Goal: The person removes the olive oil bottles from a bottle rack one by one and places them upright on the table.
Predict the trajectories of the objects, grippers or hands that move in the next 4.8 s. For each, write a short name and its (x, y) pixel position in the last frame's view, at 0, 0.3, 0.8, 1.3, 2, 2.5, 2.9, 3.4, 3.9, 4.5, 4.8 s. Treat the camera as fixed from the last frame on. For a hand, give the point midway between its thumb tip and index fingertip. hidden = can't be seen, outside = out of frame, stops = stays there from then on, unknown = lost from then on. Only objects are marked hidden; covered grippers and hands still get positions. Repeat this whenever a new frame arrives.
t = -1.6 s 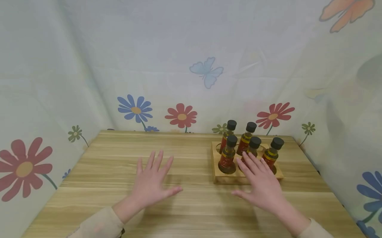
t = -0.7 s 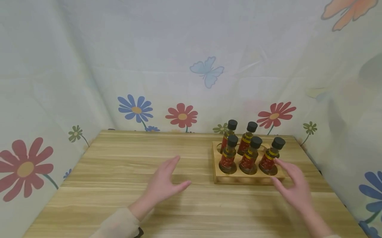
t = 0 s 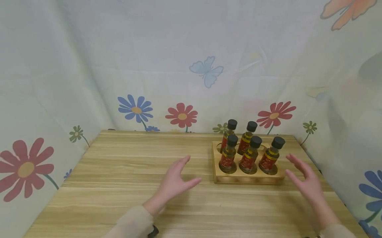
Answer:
left hand: (192, 165) (198, 164) (206, 161) (211, 157) (216, 151) (222, 146) (225, 143) (227, 141) (227, 142) (228, 143) (226, 137)
right hand: (281, 161) (281, 159) (276, 160) (272, 162) stops

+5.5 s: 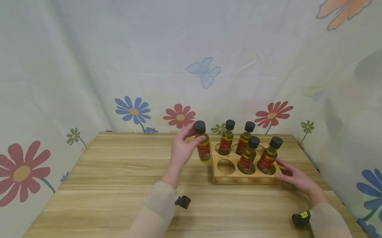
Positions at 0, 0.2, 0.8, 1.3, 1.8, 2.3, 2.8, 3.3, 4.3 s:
olive oil bottle with red label and black cap: (203, 143) (194, 142) (174, 145) (170, 146) (168, 144) stops
left hand: (198, 129) (189, 129) (171, 131) (167, 132) (164, 131) (163, 130) (161, 130) (158, 132) (181, 141)

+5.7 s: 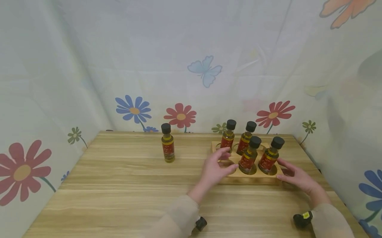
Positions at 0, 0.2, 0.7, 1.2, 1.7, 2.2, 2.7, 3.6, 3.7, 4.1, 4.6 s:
olive oil bottle with red label and black cap: (249, 156) (249, 156) (249, 156) (249, 156) (249, 156) (250, 156) (250, 157) (248, 156) (248, 155) (246, 148) (237, 144)
left hand: (230, 155) (234, 155) (243, 150) (247, 146) (251, 144) (249, 144) (249, 144) (246, 141) (246, 140) (243, 134) (233, 129)

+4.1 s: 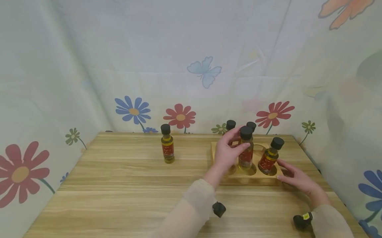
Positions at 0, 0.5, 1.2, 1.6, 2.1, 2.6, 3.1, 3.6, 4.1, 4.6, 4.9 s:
olive oil bottle with red label and black cap: (245, 149) (237, 145) (212, 147) (200, 150) (183, 153) (169, 154) (157, 150) (153, 148) stops
left hand: (242, 134) (232, 130) (208, 132) (195, 135) (179, 139) (164, 139) (151, 136) (149, 134) (148, 131) stops

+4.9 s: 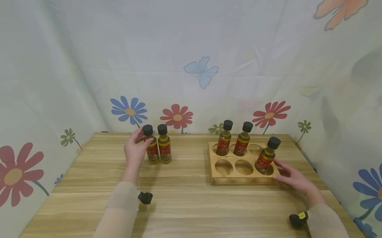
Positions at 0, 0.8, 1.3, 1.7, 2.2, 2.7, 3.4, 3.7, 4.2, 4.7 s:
left hand: (146, 131) (142, 131) (142, 136) (143, 142) (149, 147) (169, 152) (198, 152) (212, 154) (229, 157) (241, 157)

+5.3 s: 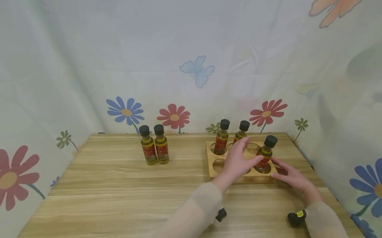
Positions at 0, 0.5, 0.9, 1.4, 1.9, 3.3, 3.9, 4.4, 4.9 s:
olive oil bottle with red label and black cap: (264, 155) (264, 155) (264, 155) (264, 155) (264, 155) (266, 159) (263, 159) (265, 157) (270, 162)
left hand: (251, 145) (253, 142) (257, 144) (259, 144) (260, 145) (265, 151) (260, 150) (262, 147) (265, 151)

